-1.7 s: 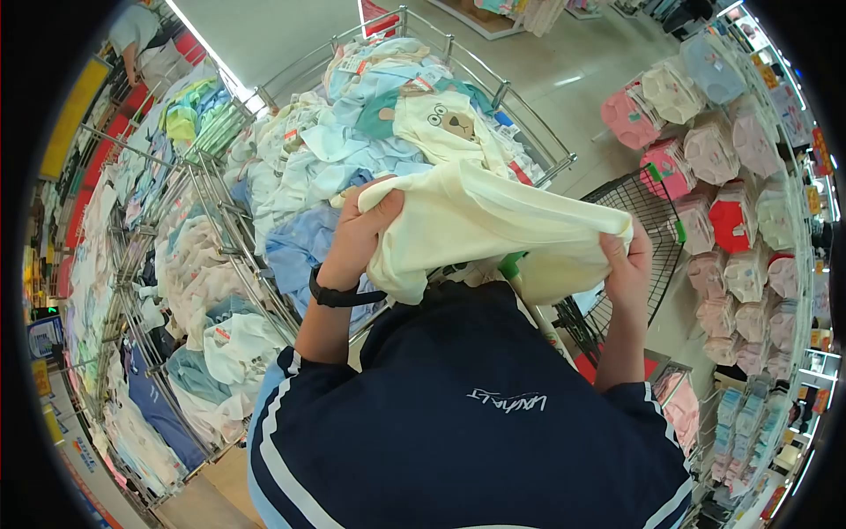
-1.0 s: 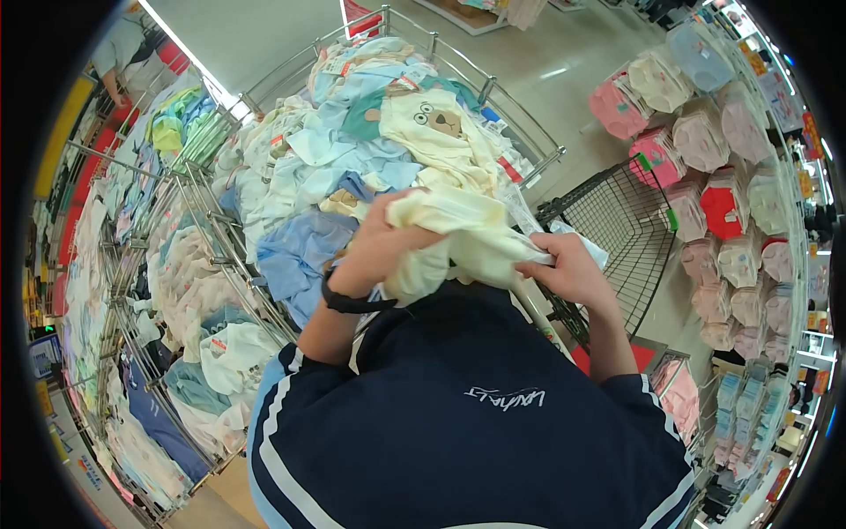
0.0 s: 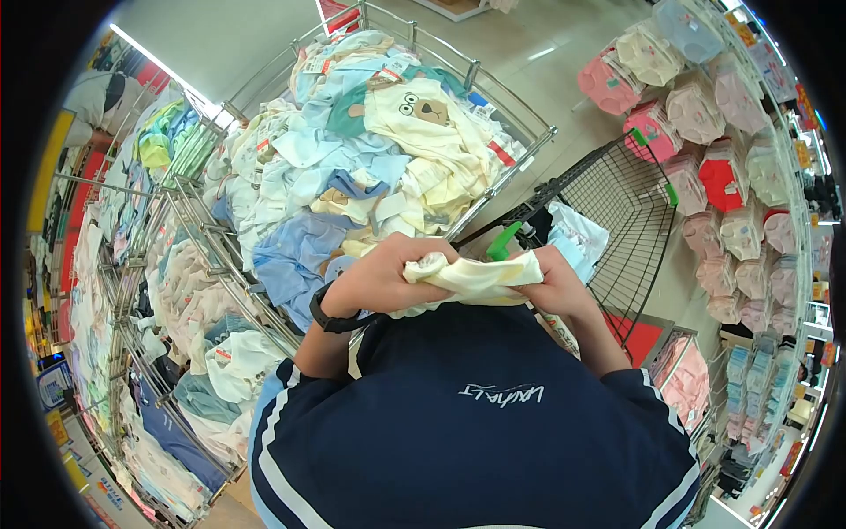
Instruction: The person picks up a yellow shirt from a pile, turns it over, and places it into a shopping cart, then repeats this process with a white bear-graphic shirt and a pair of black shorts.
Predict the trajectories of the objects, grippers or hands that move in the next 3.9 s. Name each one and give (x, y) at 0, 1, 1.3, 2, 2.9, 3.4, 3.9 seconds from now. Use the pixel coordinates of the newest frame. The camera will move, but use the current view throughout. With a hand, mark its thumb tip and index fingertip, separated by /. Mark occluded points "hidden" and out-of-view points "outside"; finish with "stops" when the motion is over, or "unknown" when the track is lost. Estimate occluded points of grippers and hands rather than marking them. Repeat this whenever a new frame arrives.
pale yellow shirt: (473, 276) (497, 236) (463, 199) (459, 98) (504, 169) (506, 172) (509, 162)
left hand: (448, 295)/(457, 272) (450, 258)/(445, 184) (367, 170)/(362, 154) (259, 19)/(304, 10) (459, 141)/(459, 117) (424, 112)/(428, 99) (409, 139)/(403, 136)
right hand: (505, 285)/(495, 271) (550, 215)/(535, 205) (585, 180)/(572, 172) (649, 116)/(617, 103) (591, 136)/(566, 133) (604, 157)/(585, 147) (673, 141)/(647, 127)

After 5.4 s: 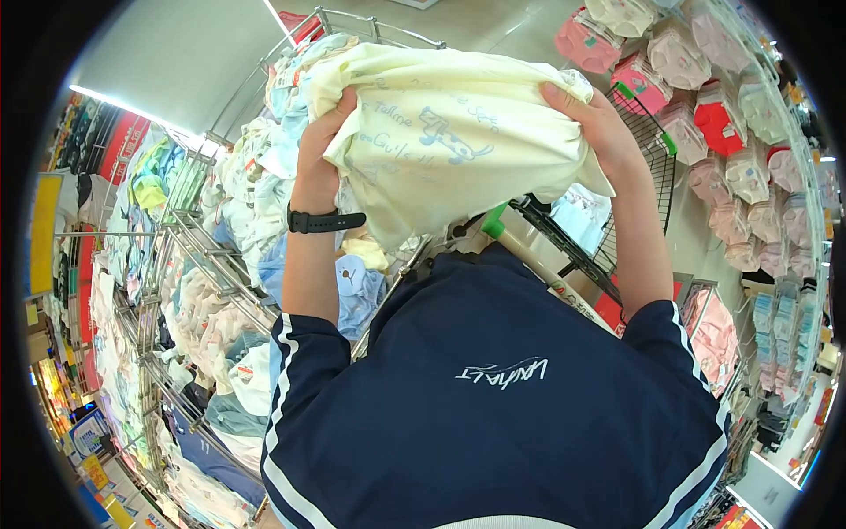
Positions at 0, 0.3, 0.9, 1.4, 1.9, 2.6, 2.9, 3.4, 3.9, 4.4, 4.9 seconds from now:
pale yellow shirt: (456, 132) (458, 124) (444, 112) (465, 180) (503, 103) (466, 170) (493, 163) (523, 148) (480, 160) (504, 145) (410, 137)
left hand: (350, 92)/(368, 83) (350, 142)/(340, 108) (347, 86)/(363, 79) (399, 145)/(418, 132) (482, 184)/(411, 89) (422, 168)/(425, 133) (433, 157)/(437, 139) (458, 163)/(457, 140) (354, 119)/(367, 106) (495, 190)/(494, 146) (353, 85)/(376, 70)
right hand: (543, 89)/(533, 84) (570, 109)/(563, 80) (551, 79)/(528, 85) (484, 127)/(467, 120) (456, 180)/(455, 137) (543, 118)/(518, 119) (554, 103)/(526, 99) (567, 95)/(536, 85) (584, 101)/(558, 91) (543, 65)/(498, 65) (480, 153)/(464, 152)

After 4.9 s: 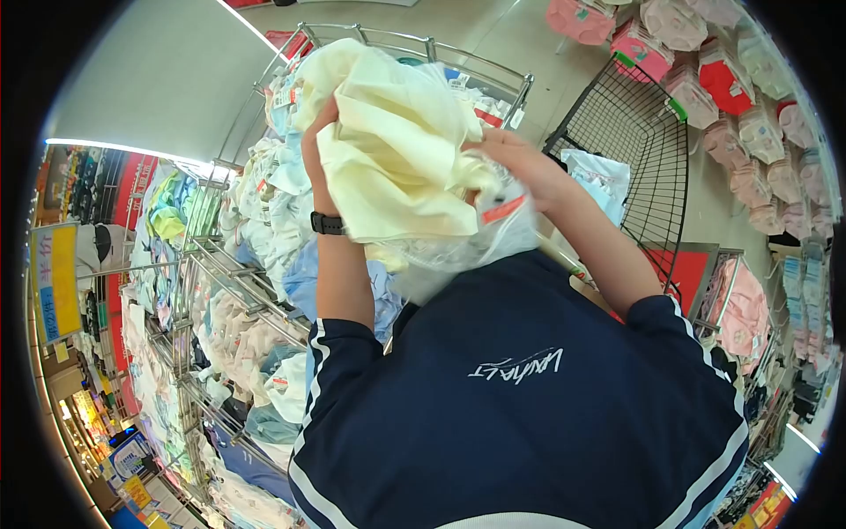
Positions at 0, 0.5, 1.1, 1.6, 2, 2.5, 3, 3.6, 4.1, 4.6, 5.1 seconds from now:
pale yellow shirt: (397, 145) (387, 150) (420, 168) (373, 177) (376, 175) (423, 177) (385, 127) (346, 178) (375, 176) (415, 218) (405, 127)
left hand: (332, 104)/(353, 84) (310, 106)/(335, 94) (448, 181)/(439, 157) (390, 157)/(381, 139) (395, 157)/(387, 138) (378, 184)/(388, 157) (418, 173)/(422, 134) (373, 152)/(366, 136) (417, 194)/(419, 175) (400, 254)/(428, 235) (341, 100)/(292, 42)
right hand: (469, 150)/(453, 152) (486, 173)/(451, 189) (463, 229)/(445, 205) (463, 218)/(446, 186) (467, 211)/(452, 187) (483, 250)/(465, 233) (520, 74)/(442, 100) (477, 210)/(464, 176) (521, 198)/(502, 181) (407, 157)/(389, 153) (424, 27)/(399, 19)

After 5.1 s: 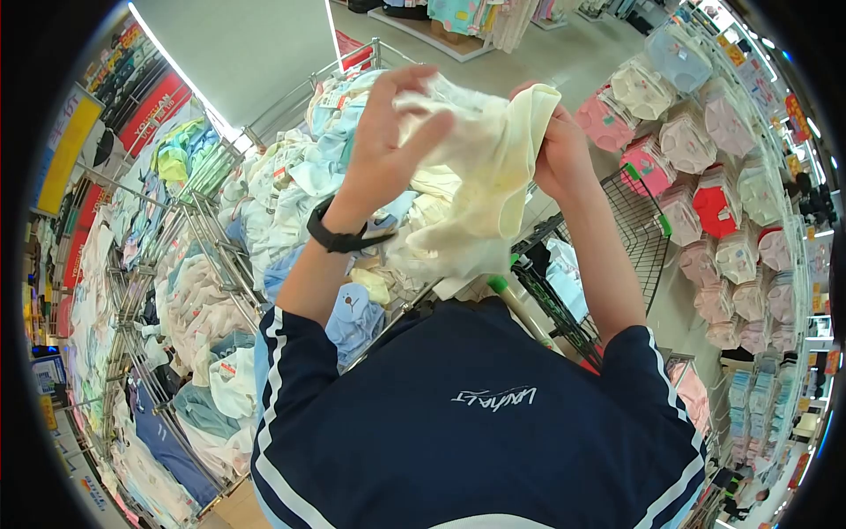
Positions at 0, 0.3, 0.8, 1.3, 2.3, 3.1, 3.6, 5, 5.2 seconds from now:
pale yellow shirt: (478, 179) (465, 189) (463, 154) (465, 159) (477, 167) (468, 159) (458, 217) (547, 234) (549, 250)
left hand: (459, 137)/(434, 67) (502, 141)/(492, 127) (480, 103)/(478, 92) (382, 110)/(374, 98) (484, 141)/(490, 119) (414, 95)/(426, 90) (432, 115)/(435, 126) (534, 272)/(529, 199) (498, 278)/(502, 234)
right hand: (526, 110)/(514, 95) (510, 111)/(495, 93) (484, 178)/(495, 161) (571, 122)/(569, 118) (525, 150)/(529, 122) (535, 146)/(515, 142) (531, 233)/(498, 188) (578, 228)/(566, 218) (643, 237)/(618, 215)

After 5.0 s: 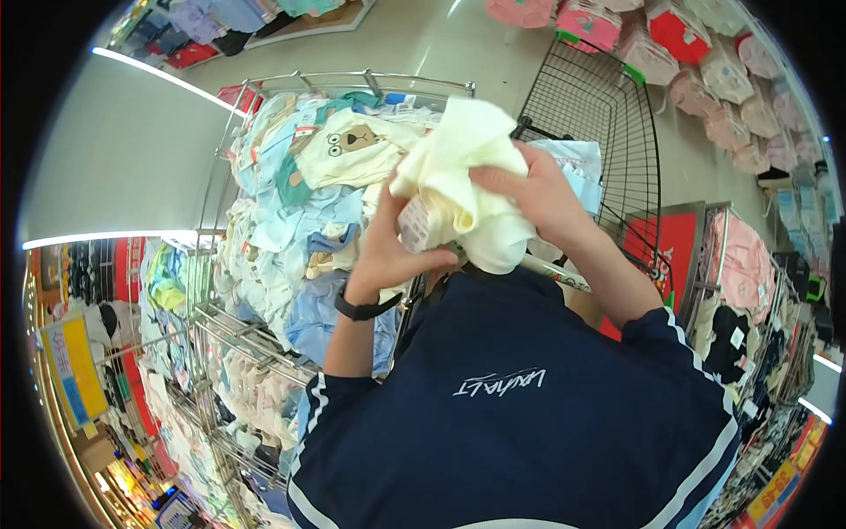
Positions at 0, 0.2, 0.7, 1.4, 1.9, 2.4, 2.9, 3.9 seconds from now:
pale yellow shirt: (465, 185) (481, 196) (520, 192) (575, 177) (572, 164) (541, 130) stops
left hand: (454, 249)/(415, 168) (454, 247)/(435, 199) (518, 191)/(513, 173) (575, 148)/(582, 152) (564, 211)/(555, 198) (569, 212)/(560, 202) (370, 167)/(352, 172) (280, 156)/(285, 156)
right hand: (477, 172)/(467, 161) (546, 153)/(500, 141) (560, 186)/(552, 173) (592, 172)/(587, 160) (584, 158)/(581, 154) (541, 154)/(549, 150) (509, 197)/(509, 187) (517, 186)/(511, 178)

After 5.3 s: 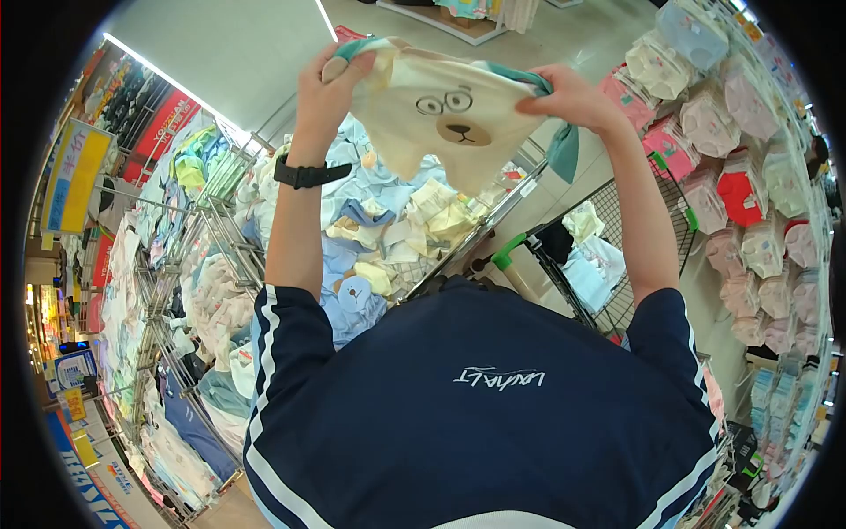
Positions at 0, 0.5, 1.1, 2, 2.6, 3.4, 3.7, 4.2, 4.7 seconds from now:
white bear-graphic shirt with teal sleeves: (447, 116) (446, 102) (465, 186) (467, 192) (472, 190) (488, 213) (459, 204) (446, 205) (445, 207)
left hand: (372, 54)/(365, 50) (342, 51)/(344, 45) (395, 161)/(369, 181) (419, 167)/(392, 172) (432, 155)/(437, 129) (447, 180)/(458, 164) (417, 141)/(437, 140) (453, 161)/(442, 149) (449, 155)/(442, 143)
right hand: (519, 106)/(516, 92) (537, 58)/(515, 50) (546, 164)/(532, 134) (512, 173)/(542, 167) (520, 173)/(551, 171) (503, 164)/(493, 143) (503, 161)/(510, 131) (509, 184)/(486, 197) (508, 183)/(484, 190)

